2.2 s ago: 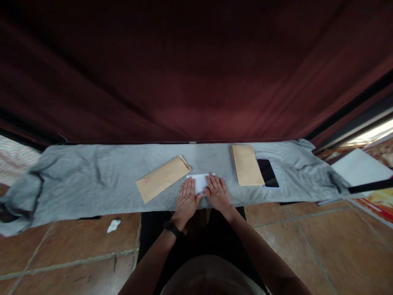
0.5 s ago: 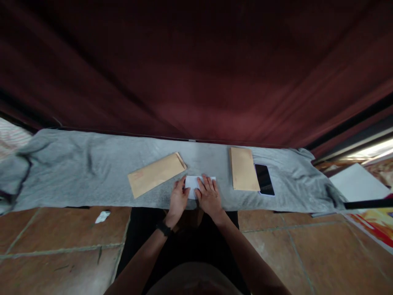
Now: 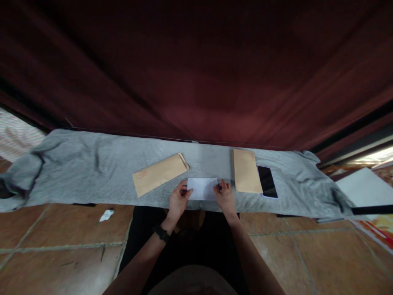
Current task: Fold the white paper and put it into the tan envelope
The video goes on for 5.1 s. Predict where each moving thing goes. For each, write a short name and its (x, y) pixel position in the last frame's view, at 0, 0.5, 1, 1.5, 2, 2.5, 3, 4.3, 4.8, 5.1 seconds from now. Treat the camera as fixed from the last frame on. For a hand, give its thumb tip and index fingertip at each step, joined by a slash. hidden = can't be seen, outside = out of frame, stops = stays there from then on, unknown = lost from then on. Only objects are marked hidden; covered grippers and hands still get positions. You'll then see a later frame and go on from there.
folded white paper: (203, 189) (208, 190) (213, 190) (212, 177) (209, 177) (210, 179) (209, 179) (209, 178) (209, 180) hidden
tan envelope: (160, 174) (160, 174) (161, 172) (168, 179) (168, 180) (169, 181) (172, 182) (179, 182) (180, 180) (186, 171)
left hand: (192, 190)/(187, 182) (189, 186)/(180, 168) (175, 181)/(172, 157) (178, 190)/(180, 164) (179, 190)/(180, 165) (179, 193)/(183, 167) (181, 196)/(185, 167) (188, 196)/(192, 169) (188, 196)/(194, 171) (183, 184)/(169, 170)
right hand: (216, 187)/(219, 180) (217, 189)/(215, 187) (222, 190)/(221, 188) (223, 178)/(221, 177) (219, 178)/(218, 178) (218, 177)/(217, 178) (210, 179)/(207, 178) (202, 185)/(199, 183) stops

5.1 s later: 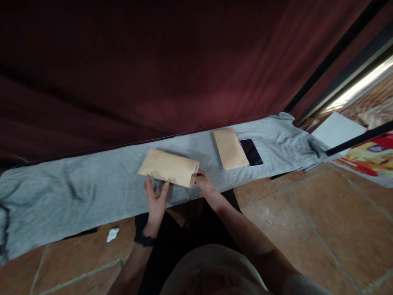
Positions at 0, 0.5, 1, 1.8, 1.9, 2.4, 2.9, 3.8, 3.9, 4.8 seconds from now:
tan envelope: (170, 168) (175, 167) (174, 169) (174, 168) (174, 168) (174, 168) (174, 168) (174, 168) (174, 168) (181, 159)
left hand: (167, 182)/(150, 174) (183, 181)/(181, 179) (177, 182)/(170, 177) (182, 160)/(182, 151) unknown
right hand: (189, 176)/(188, 176) (189, 180)/(189, 180) (195, 182)/(189, 177) (194, 187)/(186, 181) (194, 187)/(186, 181) (193, 186)/(188, 182) (193, 180)/(189, 179) (194, 190)/(189, 181) (193, 190)/(189, 180) (190, 177)/(189, 183)

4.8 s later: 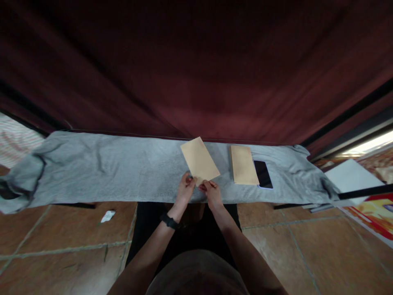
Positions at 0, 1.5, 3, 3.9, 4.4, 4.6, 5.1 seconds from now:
tan envelope: (200, 161) (196, 169) stops
right hand: (205, 179)/(201, 185) (198, 198)/(198, 183) (202, 186)/(198, 177) (200, 176)/(197, 167) (209, 200)/(206, 187) stops

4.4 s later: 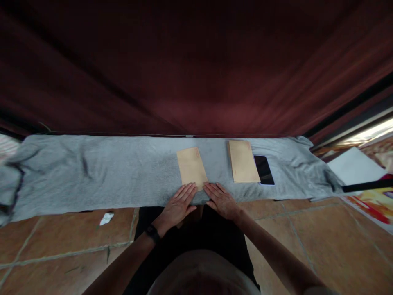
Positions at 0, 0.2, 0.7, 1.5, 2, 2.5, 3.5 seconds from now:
left hand: (195, 206)/(198, 189) (189, 209)/(191, 192) (210, 190)/(210, 178) (199, 161)/(197, 152) (202, 175)/(205, 165) (200, 206)/(204, 191) (185, 197)/(194, 189)
right hand: (208, 202)/(203, 189) (210, 202)/(205, 188) (209, 202)/(206, 189) (208, 201)/(206, 187) (209, 200)/(206, 187) (209, 198)/(205, 187) (206, 181)/(204, 183)

